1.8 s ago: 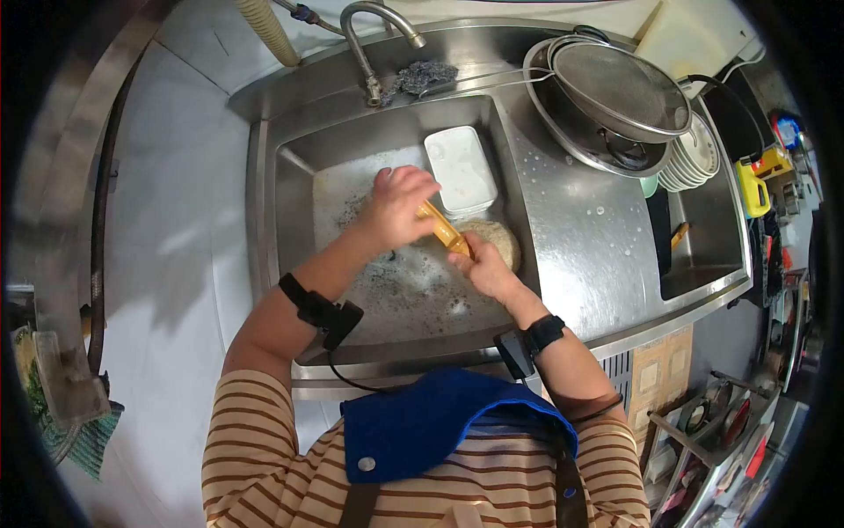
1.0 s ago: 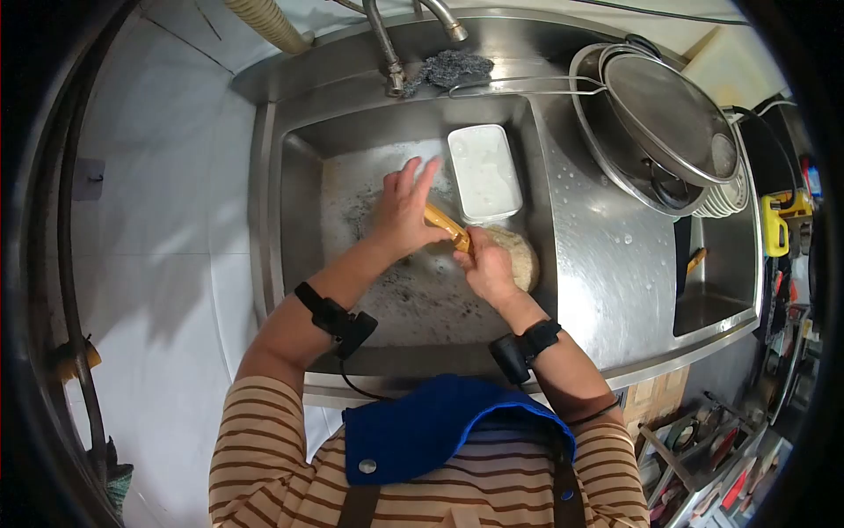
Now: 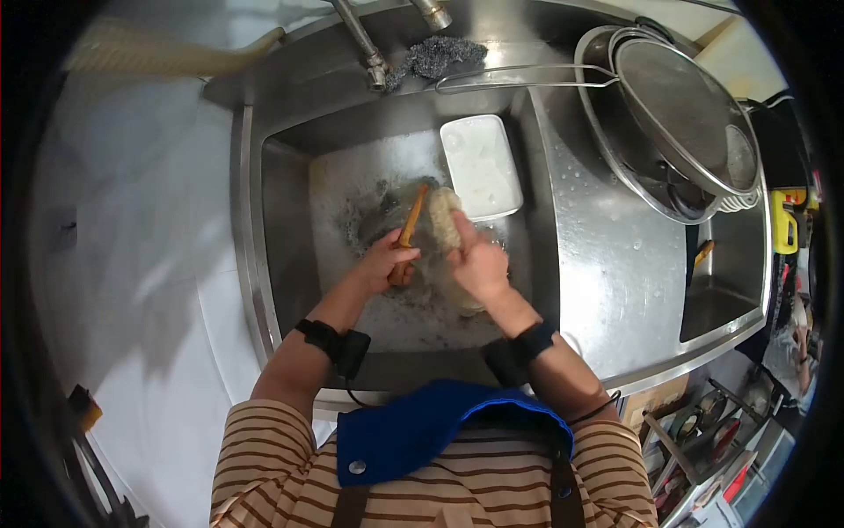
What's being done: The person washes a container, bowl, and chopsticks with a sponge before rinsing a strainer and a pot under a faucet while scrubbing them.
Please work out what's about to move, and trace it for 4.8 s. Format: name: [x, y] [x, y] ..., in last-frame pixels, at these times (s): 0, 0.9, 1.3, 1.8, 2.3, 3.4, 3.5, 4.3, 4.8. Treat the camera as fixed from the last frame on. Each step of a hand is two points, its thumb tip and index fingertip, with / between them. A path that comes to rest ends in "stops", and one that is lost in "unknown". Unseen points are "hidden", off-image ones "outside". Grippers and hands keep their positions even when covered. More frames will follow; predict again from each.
wooden-handled scraper: [410, 230] [437, 208] [435, 236] [419, 206] [699, 291] stops
long beige loofah sponge: [450, 238] [453, 270] [477, 215] [509, 215] hidden [486, 290] [486, 286] [510, 238] [507, 246]
left hand: [416, 250]/[416, 239] [434, 304]/[447, 263] [429, 322]/[441, 287] [414, 274]/[413, 243] [696, 304]/[700, 268] [455, 216]/[453, 210] [440, 222]/[430, 224] [427, 200]/[433, 220] [449, 279]/[446, 274]
right hand: [453, 252]/[456, 217] [448, 301]/[447, 282] [485, 227]/[485, 222] [524, 237]/[526, 219] [501, 302]/[504, 284] [491, 325]/[504, 289] [492, 319]/[506, 283] [527, 276]/[528, 242] [526, 286]/[525, 249]

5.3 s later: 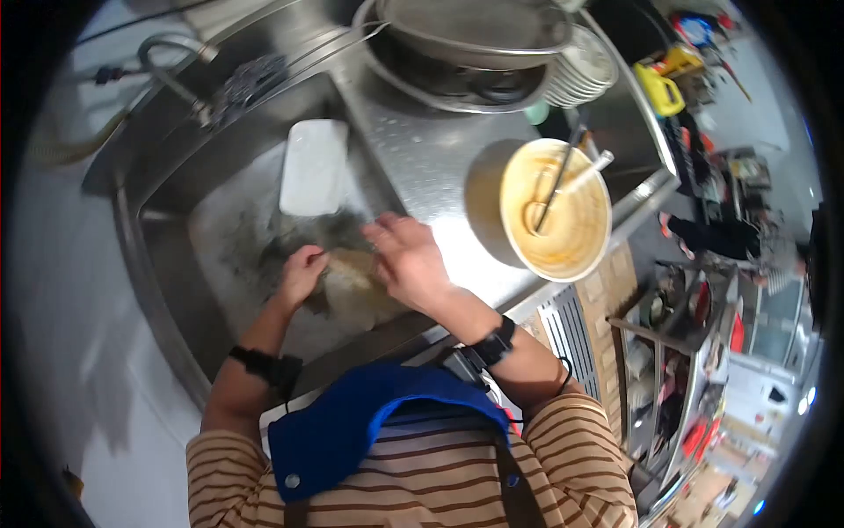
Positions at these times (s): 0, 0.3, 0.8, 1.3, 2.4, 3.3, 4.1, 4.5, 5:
large white bowl: [555, 210] [555, 210] [555, 210] [510, 205] [227, 306] [236, 254] [255, 251] [234, 238] [252, 232]
black chopsticks and white spoon: [559, 185] [559, 185] [559, 185] [517, 184] [293, 224] [268, 231] [275, 241] [244, 266] [225, 239]
left hand: [325, 258]/[322, 253] [336, 252]/[331, 238] [474, 263]/[472, 239] [458, 251]/[463, 229] [214, 339]/[221, 313] [212, 301]/[226, 272] [234, 293]/[248, 257] [229, 283]/[233, 253] [223, 276]/[244, 243]
right hand: [385, 258]/[372, 229] [622, 266]/[638, 257] [582, 254]/[570, 253] [547, 247]/[535, 239] [356, 243]/[344, 229] [330, 236]/[309, 212] [324, 256]/[315, 239] [307, 271]/[302, 255] [283, 252]/[264, 227]

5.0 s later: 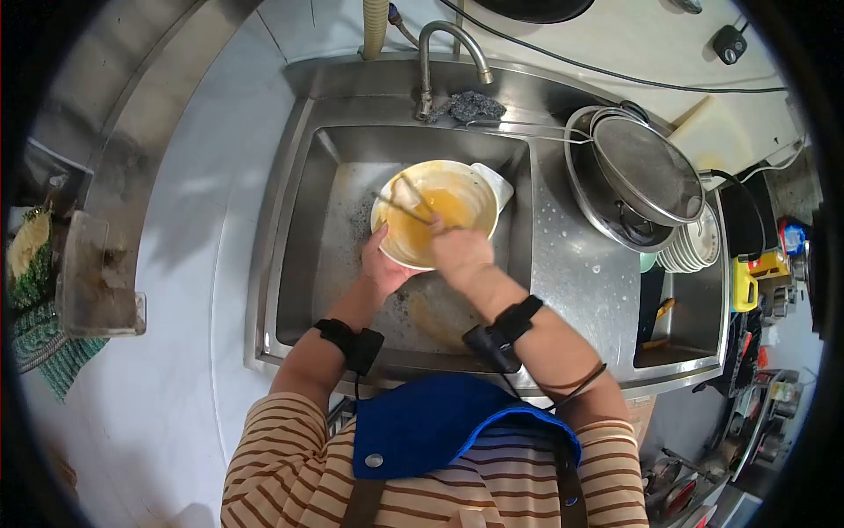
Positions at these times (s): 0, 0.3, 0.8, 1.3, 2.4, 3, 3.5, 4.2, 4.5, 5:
large white bowl: [434, 215] [421, 219] [396, 210] [580, 299] [737, 335] [741, 338] [743, 354] [752, 352] [740, 333] [646, 338]
black chopsticks and white spoon: [410, 205] [455, 218] [462, 294] stops
black rectangular tray: [650, 305] [650, 305] [650, 305] [650, 305] [649, 307] [658, 307] [640, 306] [632, 306] [646, 306] [655, 311]
left hand: [387, 227]/[411, 218] [369, 227]/[391, 217] [344, 220]/[366, 210] [525, 246]/[552, 255] [656, 280]/[659, 256] [669, 289]/[664, 282] [652, 280]/[647, 273] [638, 282]/[637, 264] [651, 295]/[649, 272] [617, 328]/[621, 328]
right hand: [445, 245]/[440, 219] [490, 278]/[483, 263] [468, 295]/[490, 259] [627, 323]/[600, 301] [742, 360]/[737, 355] [742, 363]/[738, 359] [747, 368]/[745, 367] [756, 375]/[757, 370] [754, 354]/[750, 343] [682, 350]/[672, 336]

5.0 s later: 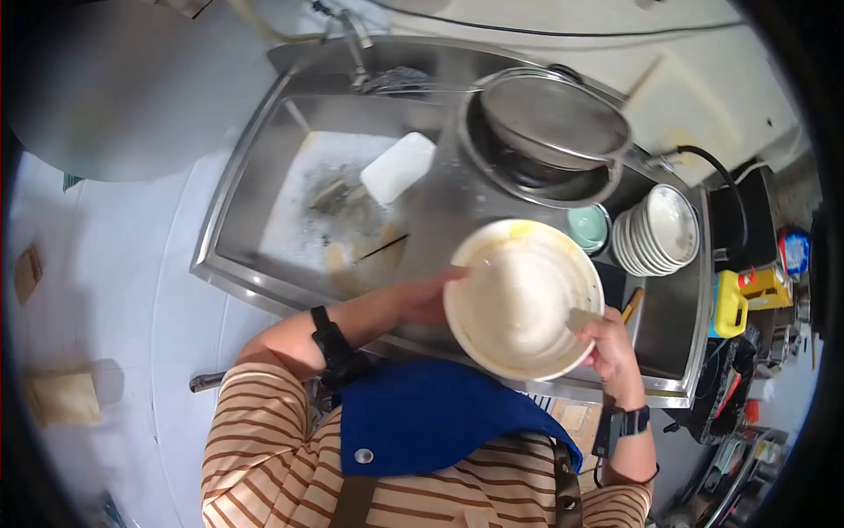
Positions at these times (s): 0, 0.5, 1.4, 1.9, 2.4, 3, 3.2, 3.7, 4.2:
long beige loofah sponge: [348, 272] [348, 272] [347, 196] [337, 212] [339, 202] [366, 215] [371, 229] [367, 228] [373, 219]
large white bowl: [524, 300] [273, 185] [317, 200] [322, 205] [319, 208] [337, 208] [339, 221] [329, 219] [319, 197]
left hand: [470, 271]/[496, 284] [246, 186]/[256, 183] [305, 198]/[306, 182] [314, 184]/[314, 181] [301, 188]/[312, 201] [306, 220]/[319, 214] [306, 224]/[318, 215] [301, 212]/[310, 208] [296, 214]/[305, 190]
right hand: [582, 329]/[573, 310] [383, 173]/[383, 170] [341, 223]/[352, 197] [314, 219]/[316, 221] [299, 209]/[301, 208] [291, 209]/[301, 201] [321, 236]/[329, 233] [333, 237]/[340, 236] [385, 232]/[400, 220]

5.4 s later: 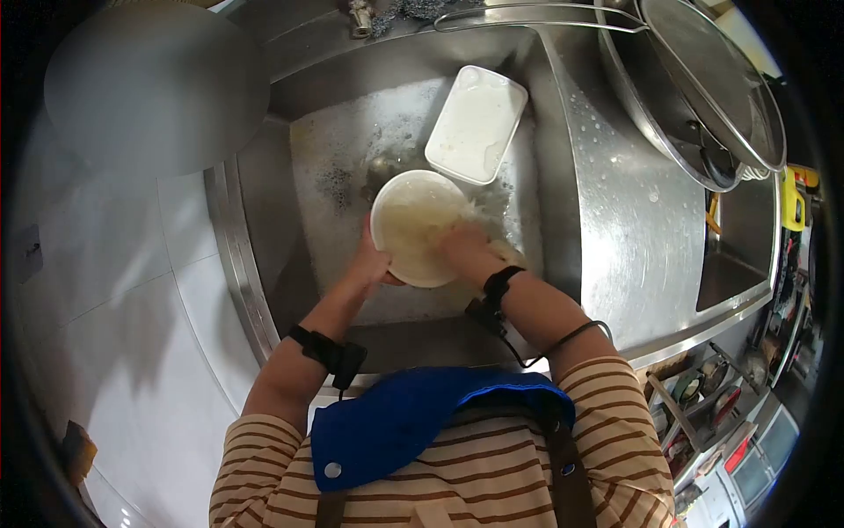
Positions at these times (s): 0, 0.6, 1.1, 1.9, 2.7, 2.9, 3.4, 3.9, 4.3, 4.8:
long beige loofah sponge: [464, 235] [445, 244] [390, 245] [435, 209] [384, 224] [448, 221] [471, 247] [454, 225] [415, 261] [381, 211]
large white bowl: [423, 228] [405, 222] [411, 218] [380, 189] [395, 260] [384, 232] [400, 226] [442, 231] [418, 222] [419, 240]
left hand: [394, 253]/[385, 215] [374, 239]/[390, 230] [367, 225]/[390, 232] [388, 201]/[396, 190] [386, 250]/[390, 228] [374, 248]/[378, 228] [380, 267]/[388, 253] [398, 217]/[407, 209] [380, 214]/[383, 204] [372, 216]/[410, 231]
right hand: [445, 245]/[449, 233] [402, 275]/[397, 265] [389, 264]/[390, 247] [446, 234]/[452, 190] [406, 234]/[386, 208] [460, 237]/[456, 211] [471, 244]/[469, 227] [452, 226]/[459, 215] [401, 267]/[401, 261] [379, 216]/[375, 203]

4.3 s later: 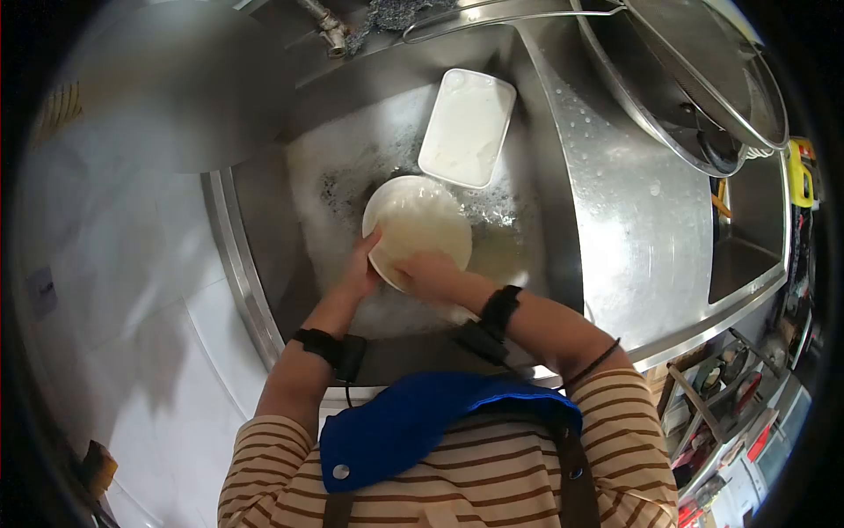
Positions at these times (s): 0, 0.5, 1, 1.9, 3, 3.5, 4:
long beige loofah sponge: [415, 273] [376, 227] [500, 188] [461, 254] [535, 273] stops
large white bowl: [417, 234] [418, 252] [461, 247] [375, 237] [766, 284] [759, 111] [758, 113]
left hand: [377, 230]/[381, 218] [368, 233]/[410, 243] [448, 316]/[464, 277] [341, 257]/[348, 236] [729, 357]/[746, 352] [532, 285]/[534, 266] [433, 284]/[424, 270]
right hand: [402, 280]/[403, 273] [376, 232]/[372, 219] [512, 207]/[501, 175] [456, 263]/[453, 230] [765, 308]/[753, 294] [766, 139]/[761, 134] [756, 135]/[747, 136]

